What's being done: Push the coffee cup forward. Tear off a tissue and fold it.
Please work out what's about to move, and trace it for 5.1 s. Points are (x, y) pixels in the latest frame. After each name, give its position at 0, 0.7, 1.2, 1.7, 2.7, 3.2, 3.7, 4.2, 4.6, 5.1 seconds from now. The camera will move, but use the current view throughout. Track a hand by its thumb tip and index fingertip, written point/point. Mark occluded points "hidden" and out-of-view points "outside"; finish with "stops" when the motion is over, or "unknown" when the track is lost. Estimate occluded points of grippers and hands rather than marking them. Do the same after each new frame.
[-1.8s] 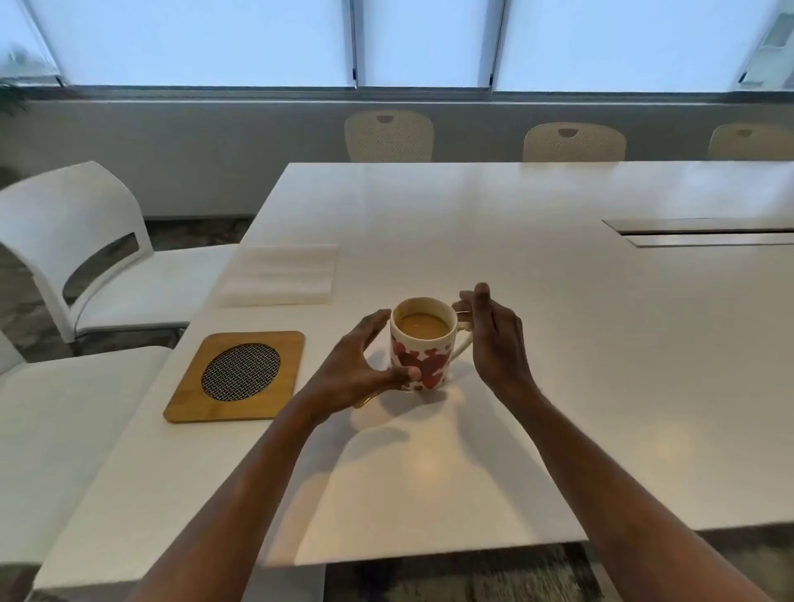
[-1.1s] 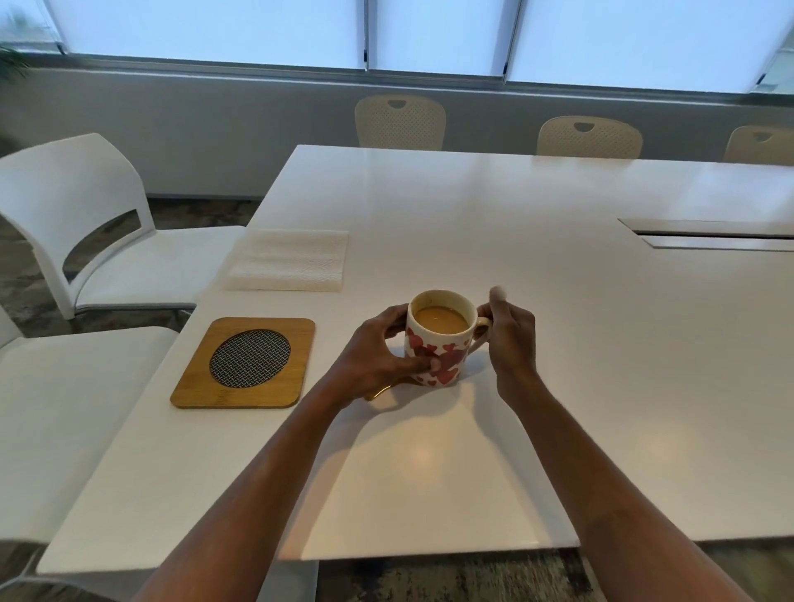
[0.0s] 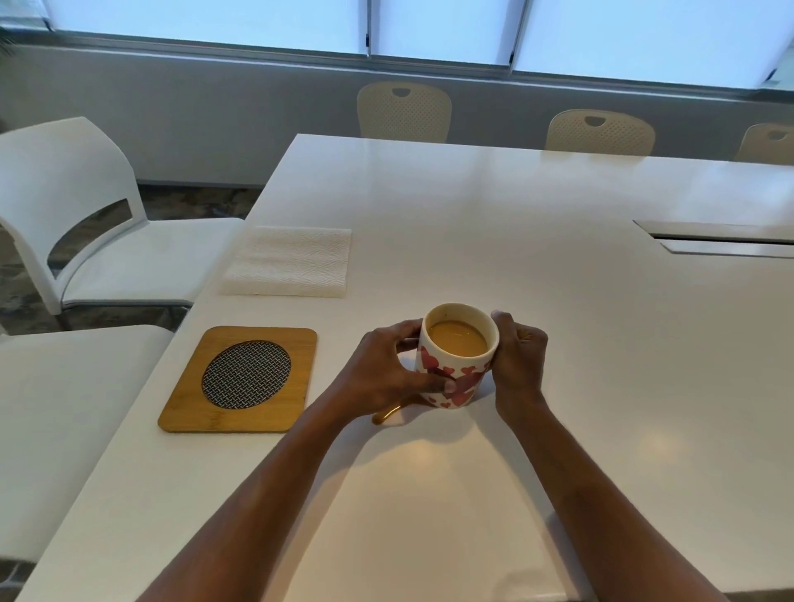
white mug with red hearts: (455, 355) (474, 296) (474, 259) (469, 261) (464, 262) stops
white paper tissue sheet: (287, 261) (287, 261) (287, 261) (287, 261) (287, 261) (287, 261) (289, 252) (291, 249) (289, 246) (301, 245)
left hand: (453, 380)/(441, 323) (487, 313)/(455, 265) (477, 271)/(461, 239) (471, 272)/(460, 242) (461, 274)/(454, 245) (337, 268)/(335, 259) (321, 301)/(320, 287) (320, 303)/(317, 287) (314, 286)/(319, 282) (303, 273)/(300, 255)
right hand: (496, 309)/(479, 331) (502, 245)/(492, 274) (505, 224)/(497, 246) (501, 231)/(491, 250) (493, 233)/(480, 256) (415, 213)/(419, 226) (345, 296)/(344, 296) (347, 281)/(348, 291) (330, 282)/(334, 280) (324, 273)/(326, 280)

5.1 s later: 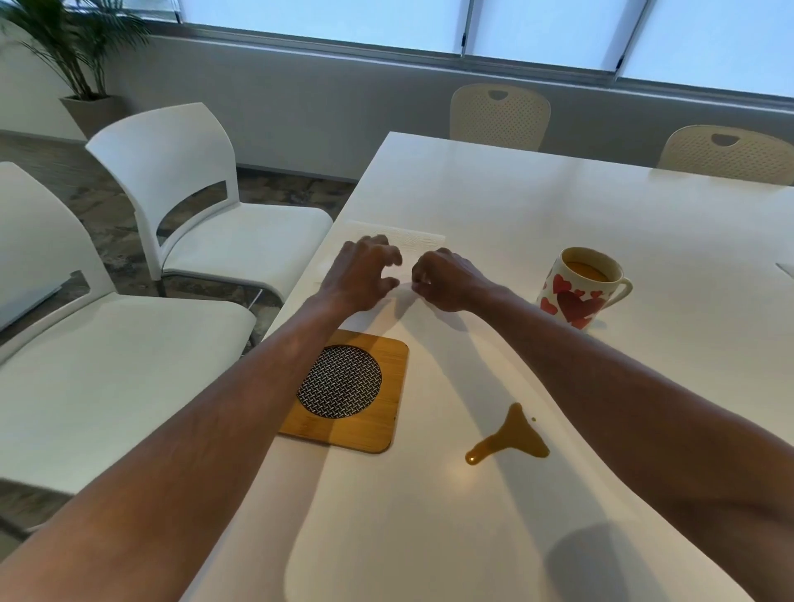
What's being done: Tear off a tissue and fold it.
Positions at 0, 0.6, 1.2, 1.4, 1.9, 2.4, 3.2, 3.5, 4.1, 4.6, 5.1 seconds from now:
white paper tissue sheet: (396, 249) (395, 234) (430, 140) (457, 136) (473, 258) (483, 278) (513, 323) (547, 318) (555, 336) (564, 326) (562, 288)
left hand: (398, 280)/(397, 261) (375, 262)/(335, 213) (434, 212)/(423, 243) (422, 181)/(417, 199) (441, 235)/(449, 237) (435, 254)/(468, 260) (493, 286)/(497, 287) (526, 303)/(523, 291) (509, 322)/(530, 309) (475, 273)/(499, 267) (558, 262)/(555, 274)
right hand: (418, 283)/(418, 290) (454, 206)/(452, 214) (547, 97)/(541, 112) (570, 125)/(567, 139) (500, 272)/(507, 284) (470, 344)/(467, 325) (534, 311)/(533, 304) (556, 316)/(554, 301) (636, 279)/(567, 300) (584, 306)/(577, 294) (562, 228)/(556, 225)

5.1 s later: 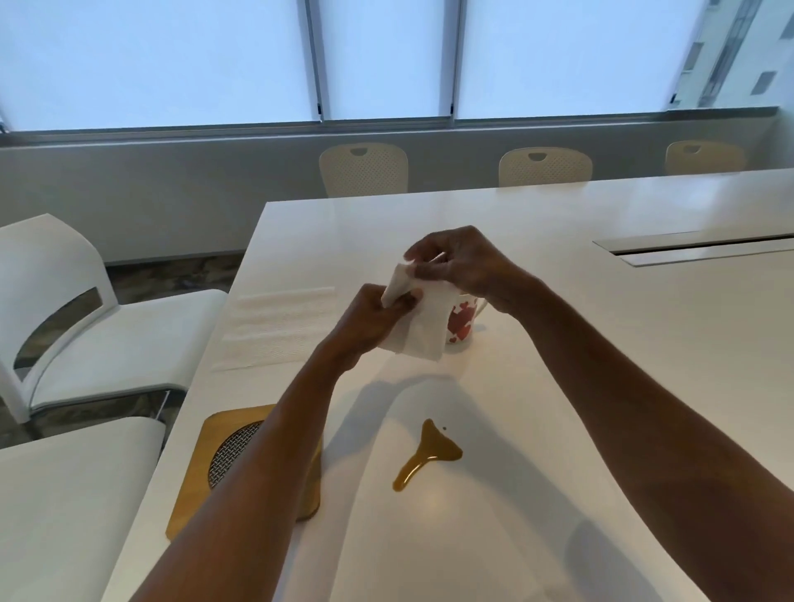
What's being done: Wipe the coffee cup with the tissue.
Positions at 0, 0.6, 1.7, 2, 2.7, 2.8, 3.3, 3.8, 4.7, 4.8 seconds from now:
white mug with red hearts: (460, 315) (451, 307) (452, 270) (458, 266) (457, 257) (458, 256) (460, 261) (455, 268) (463, 252) (461, 252)
white paper tissue sheet: (421, 313) (396, 281) (421, 258) (437, 255) (435, 246) (434, 241) (432, 221) (425, 228) (445, 250) (434, 253)
left hand: (418, 291)/(422, 300) (399, 304)/(389, 270) (433, 265)/(427, 245) (444, 259)/(427, 245) (445, 240)/(427, 226) (442, 237)/(430, 225) (428, 219)/(453, 229) (421, 229)/(446, 232) (458, 252)/(434, 232) (444, 250)/(425, 236)
right hand: (411, 264)/(407, 262) (481, 261)/(477, 291) (486, 232)/(478, 248) (493, 229)/(483, 241) (488, 219)/(476, 230) (485, 220)/(472, 231) (482, 228)/(478, 235) (484, 230)/(478, 240) (501, 221)/(489, 232) (502, 221)/(488, 231)

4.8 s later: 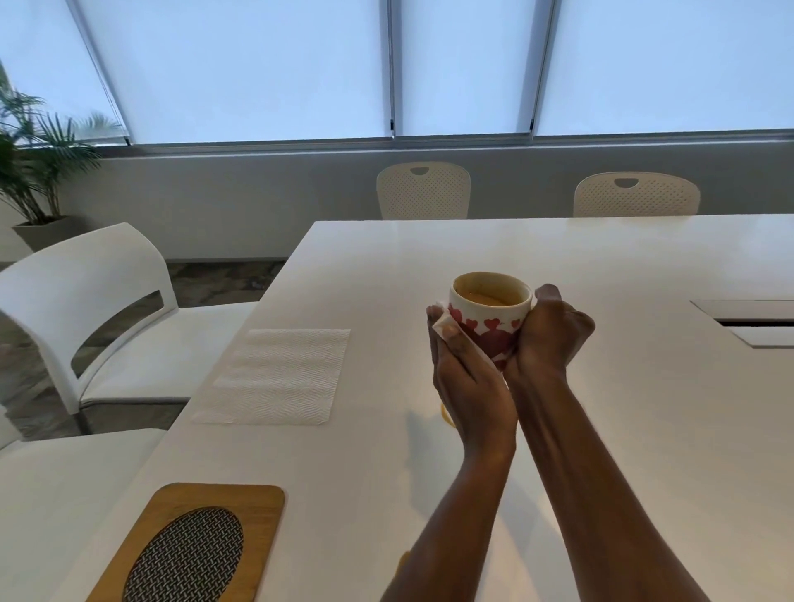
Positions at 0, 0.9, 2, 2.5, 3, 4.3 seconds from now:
white mug with red hearts: (489, 323) (489, 330) (470, 340) (466, 343) (464, 338) (459, 345)
white paper tissue sheet: (445, 326) (455, 379) (457, 401) (450, 388) (455, 371) (445, 405)
left hand: (458, 327)/(439, 301) (434, 347)/(450, 343) (446, 349)/(466, 342) (423, 364)/(448, 348) (416, 365)/(432, 356) (436, 355)/(458, 355)
right hand: (548, 288)/(525, 302) (550, 290)/(537, 310) (507, 296)/(501, 313) (521, 299)/(502, 319) (519, 305)/(499, 323) (494, 310)/(493, 329)

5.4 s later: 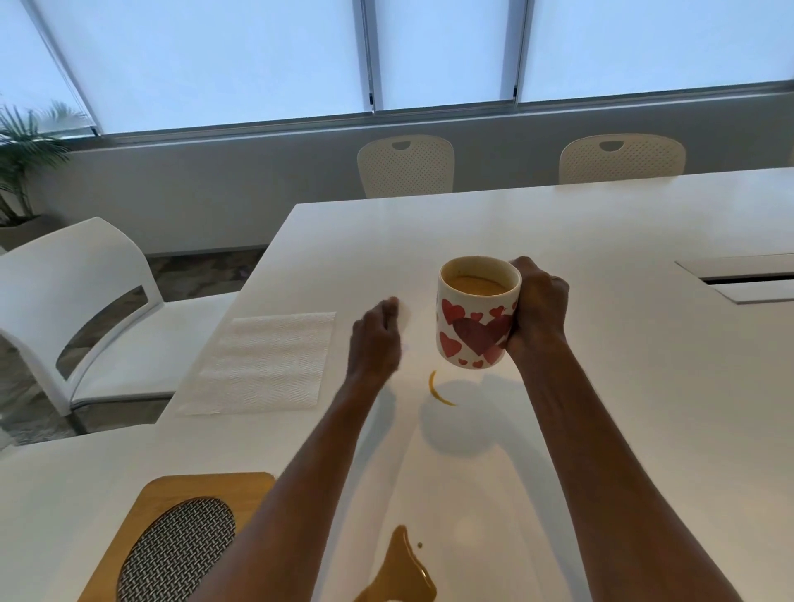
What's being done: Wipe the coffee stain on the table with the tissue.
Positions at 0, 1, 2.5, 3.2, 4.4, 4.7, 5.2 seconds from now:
white mug with red hearts: (475, 313) (486, 302) (494, 295) (491, 293) (495, 292) (491, 293) (464, 319)
white paper tissue sheet: hidden (450, 410) (483, 445) (446, 383) (463, 438) (423, 413) (335, 373)
left hand: (392, 297)/(399, 312) (477, 436)/(491, 400) (478, 460)/(493, 444) (455, 399)/(460, 385) (458, 464)/(468, 452) (421, 443)/(429, 428) (302, 335)/(313, 340)
right hand: (507, 266)/(497, 275) (523, 254)/(514, 265) (533, 253)/(525, 261) (529, 249)/(521, 258) (532, 247)/(524, 257) (527, 245)/(519, 256) (495, 279)/(489, 291)

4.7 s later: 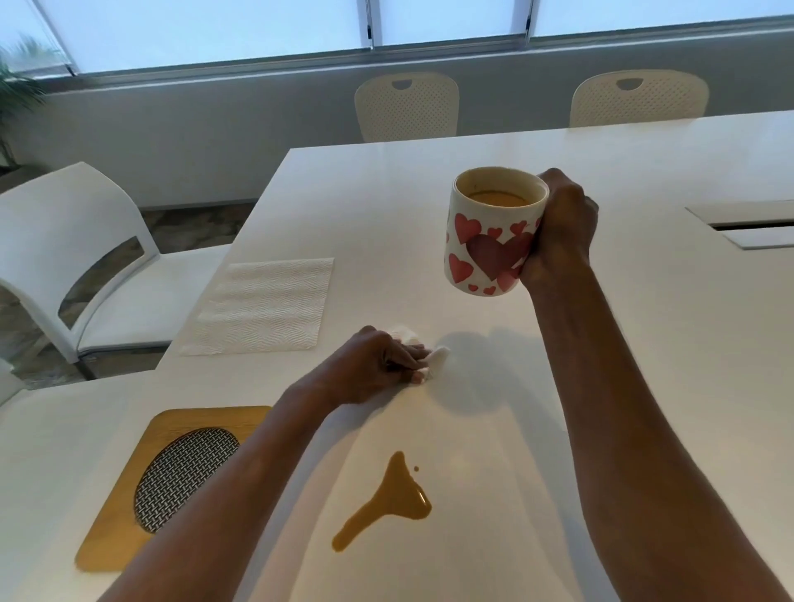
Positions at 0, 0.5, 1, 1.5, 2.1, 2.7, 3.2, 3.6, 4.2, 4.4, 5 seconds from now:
white mug with red hearts: (493, 232) (464, 260) (457, 299) (455, 303) (455, 305) (444, 317) stops
white paper tissue sheet: (421, 353) (333, 310) (343, 357) (340, 367) (335, 375) (359, 382) (393, 416) (374, 447) (347, 524) (372, 500) (372, 511)
left hand: (419, 380)/(426, 367) (298, 272)/(310, 277) (312, 321)/(320, 322) (315, 329)/(320, 328) (311, 335)/(316, 336) (327, 332)/(343, 334) (361, 391)/(369, 390) (279, 378)/(282, 359) (314, 463)/(342, 443) (339, 491)/(354, 470) (334, 488)/(348, 474)
right hand: (533, 178)/(524, 188) (497, 217)/(491, 228) (485, 266)/(484, 277) (487, 269)/(484, 281) (482, 274)/(482, 289) (466, 313)/(461, 318) (422, 405)/(419, 371) (405, 470)/(405, 433) (337, 576)/(340, 479) (340, 598)/(331, 504) outside/(344, 513)

